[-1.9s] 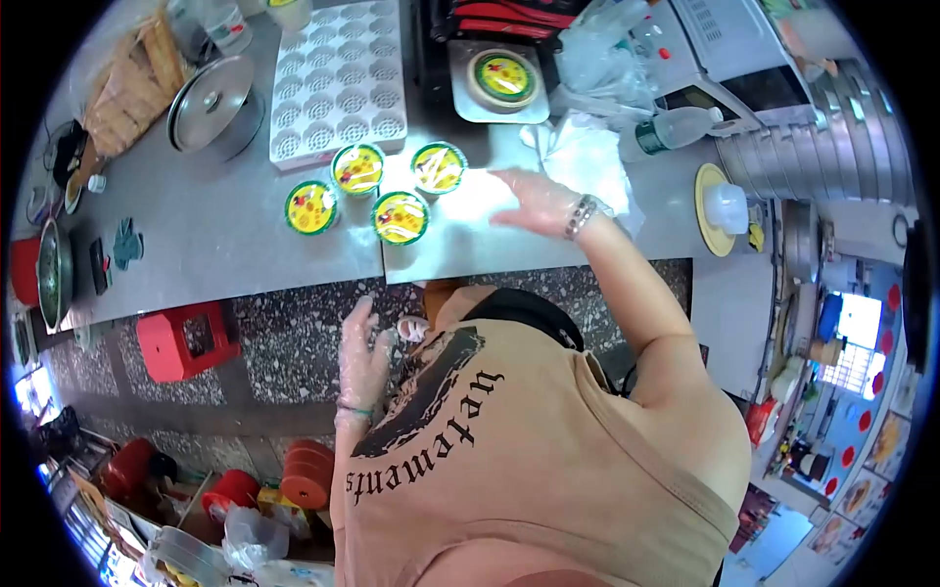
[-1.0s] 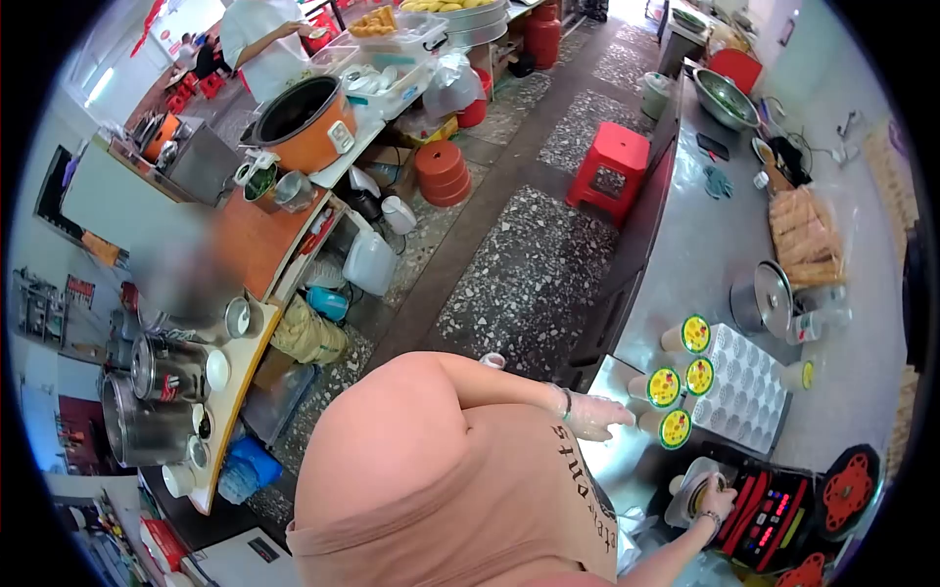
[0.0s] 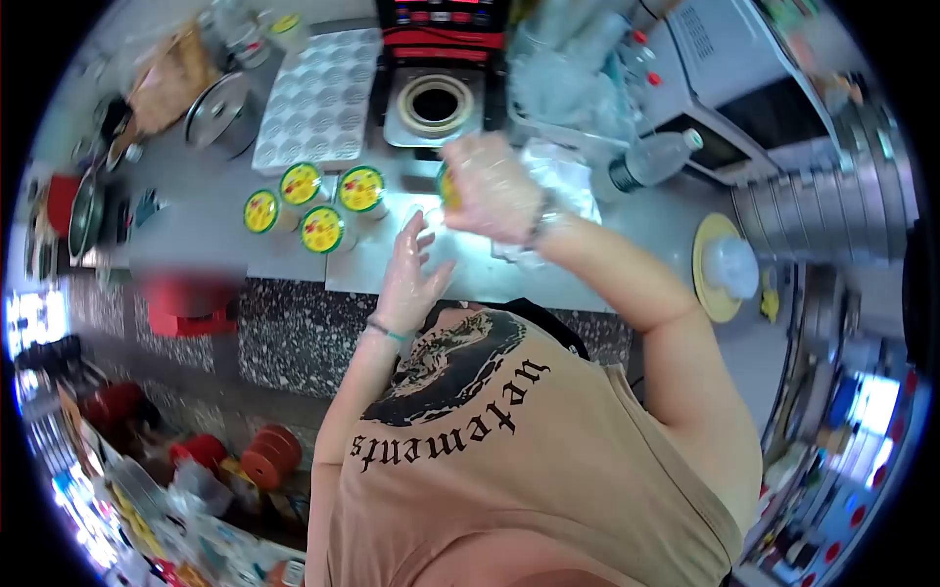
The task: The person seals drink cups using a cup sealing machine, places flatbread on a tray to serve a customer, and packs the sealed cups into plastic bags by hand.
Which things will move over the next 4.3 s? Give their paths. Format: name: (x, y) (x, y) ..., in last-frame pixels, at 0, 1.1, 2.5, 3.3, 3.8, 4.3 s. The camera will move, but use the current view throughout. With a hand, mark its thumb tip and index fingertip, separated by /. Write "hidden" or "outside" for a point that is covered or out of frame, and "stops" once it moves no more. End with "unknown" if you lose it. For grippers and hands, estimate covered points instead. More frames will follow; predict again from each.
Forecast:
sealed drink cup with yellow-green lid: (452, 186) (435, 237) stops
clear plastic bag: hidden (561, 180) (561, 190) (511, 187) (391, 257) (356, 305)
left hand: (449, 262)/(418, 217) (520, 215)/(508, 185) (542, 189)/(539, 204) (483, 224)/(471, 226) (416, 280)/(369, 247) (339, 300)/(343, 304)
right hand: (446, 204)/(456, 160) (569, 151)/(573, 160) (548, 209)/(548, 213) (513, 188)/(514, 176) (412, 260)/(409, 252) (344, 245)/(344, 220)

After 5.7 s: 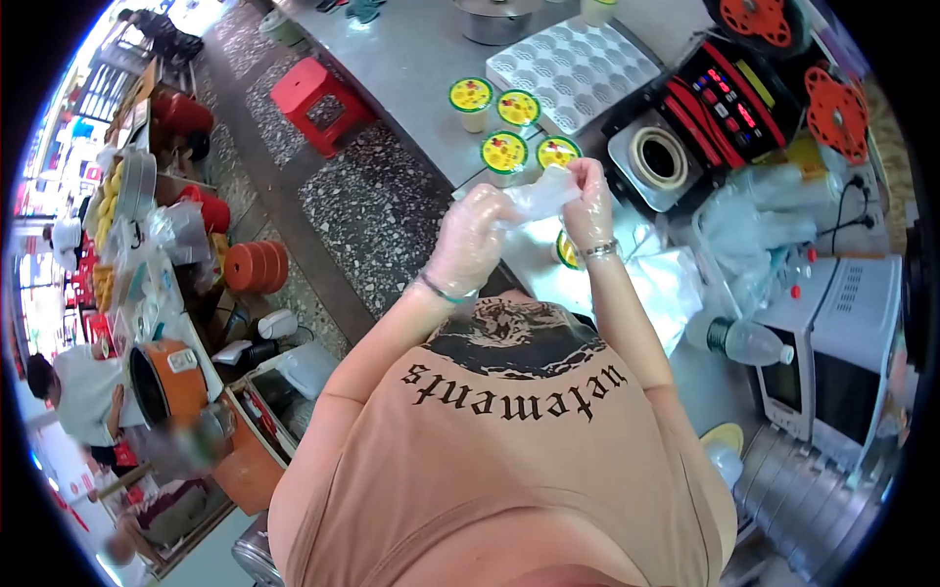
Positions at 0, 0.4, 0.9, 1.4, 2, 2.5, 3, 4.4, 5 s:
sealed drink cup with yellow-green lid: (570, 249) (570, 249) (571, 245) (573, 240) (601, 241) (566, 251) (552, 247) stops
clear plastic bag: (540, 195) (542, 212) (523, 231) (488, 228) (521, 218) (543, 254) (554, 266) (571, 258) (570, 257)
left hand: (503, 220)/(516, 214) (531, 240)/(521, 214) (484, 240)/(500, 234) (457, 234)/(464, 219) (521, 235)/(521, 202) (548, 274)/(561, 240) (547, 256)/(544, 225) (536, 254)/(545, 226) (537, 255)/(543, 225)
right hand: (567, 181)/(571, 167) (564, 199)/(564, 187) (551, 208)/(551, 205) (559, 256)/(569, 215) (655, 234)/(638, 210) (549, 254)/(573, 227) (560, 253)/(561, 253) (705, 232)/(723, 231) (720, 257)/(727, 256)

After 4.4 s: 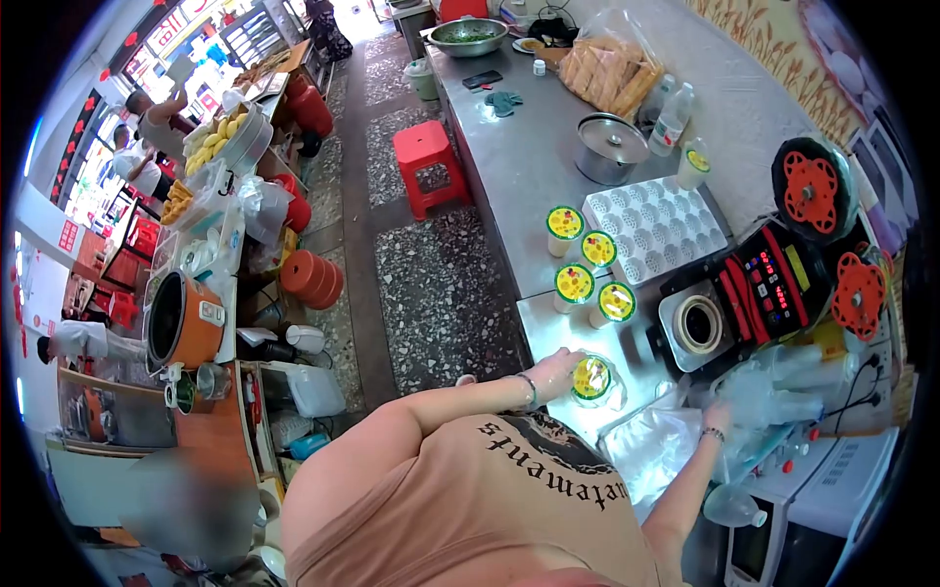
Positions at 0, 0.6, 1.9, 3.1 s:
clear plastic bag: (596, 389) (596, 388) (575, 373) (575, 362)
left hand: (570, 376)/(585, 356) (570, 377)/(584, 355) (570, 351)/(564, 356) (565, 354)/(566, 359)
right hand: (719, 399)/(736, 401) (726, 423)/(733, 424) (590, 363)/(590, 365) (577, 330)/(589, 341)

